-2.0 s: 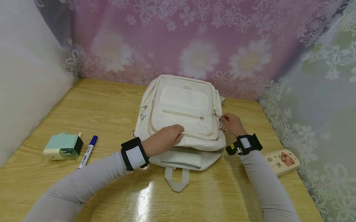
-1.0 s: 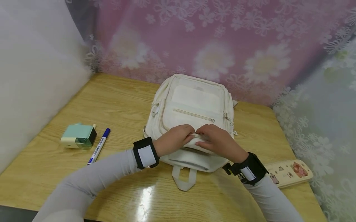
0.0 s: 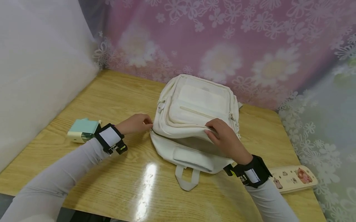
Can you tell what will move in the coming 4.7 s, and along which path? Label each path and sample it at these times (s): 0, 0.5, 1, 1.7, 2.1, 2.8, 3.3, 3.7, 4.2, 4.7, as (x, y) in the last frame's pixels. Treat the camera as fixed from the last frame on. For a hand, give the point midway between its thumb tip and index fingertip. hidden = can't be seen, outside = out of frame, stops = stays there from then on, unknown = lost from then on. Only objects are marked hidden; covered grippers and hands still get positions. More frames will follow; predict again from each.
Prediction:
left hand: (155, 126) (150, 126) (146, 129) (148, 134) (148, 136) (146, 134) (153, 149) (171, 164) (167, 159) (166, 155)
right hand: (208, 131) (207, 131) (203, 136) (192, 146) (163, 121) (153, 126) (155, 124) (155, 124) (159, 131) (166, 155)

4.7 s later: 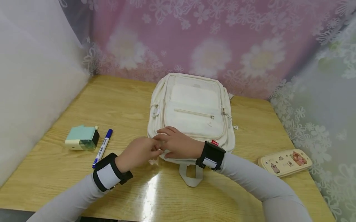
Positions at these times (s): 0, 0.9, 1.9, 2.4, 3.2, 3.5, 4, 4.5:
left hand: (164, 153) (161, 140) (162, 138) (154, 133) (215, 152) (217, 151) (212, 149) (212, 148)
right hand: (165, 154) (176, 155) (205, 154) (230, 152) (237, 155) (235, 158) (240, 150) (241, 135)

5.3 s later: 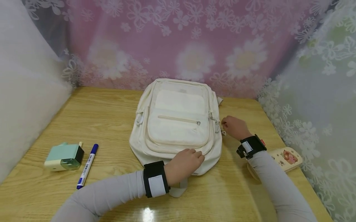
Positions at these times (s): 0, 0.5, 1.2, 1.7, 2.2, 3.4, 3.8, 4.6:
left hand: (201, 160) (198, 154) (182, 136) (181, 135) (184, 139) (216, 150) stops
right hand: (225, 124) (216, 121) (219, 123) (222, 143) (214, 153) (223, 140) (218, 135) (216, 139)

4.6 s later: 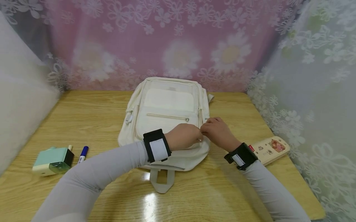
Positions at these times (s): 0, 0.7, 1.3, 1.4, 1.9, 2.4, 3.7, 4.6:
left hand: (202, 142) (166, 146) (139, 136) (139, 136) (140, 138) (139, 136) (137, 112) (172, 132)
right hand: (204, 134) (213, 122) (212, 125) (211, 128) (173, 143) (166, 142) (170, 135) (175, 130)

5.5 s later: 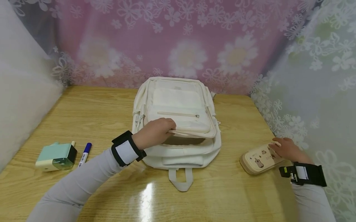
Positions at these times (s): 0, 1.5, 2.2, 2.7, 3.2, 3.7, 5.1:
cream cartoon pencil case: (265, 157) hidden (236, 141) (243, 132) (248, 131) (218, 140) (187, 112)
left hand: (177, 134) (177, 135) (176, 135) (177, 129) (177, 115) (174, 98) (171, 101)

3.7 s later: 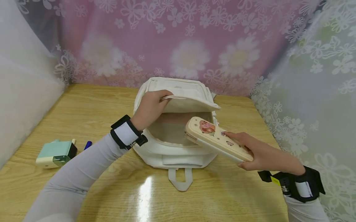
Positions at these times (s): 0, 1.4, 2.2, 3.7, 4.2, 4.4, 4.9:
cream cartoon pencil case: (219, 141) (188, 112) (190, 116) hidden hidden hidden hidden
mint and cream pencil sharpener: (57, 154) (57, 154) (57, 154) (57, 154) (57, 154) (61, 150) (71, 140)
left hand: (176, 98) (172, 100) (172, 105) (86, 115) (76, 137) unknown
right hand: (233, 147) (193, 112) (212, 110) (185, 110) stops

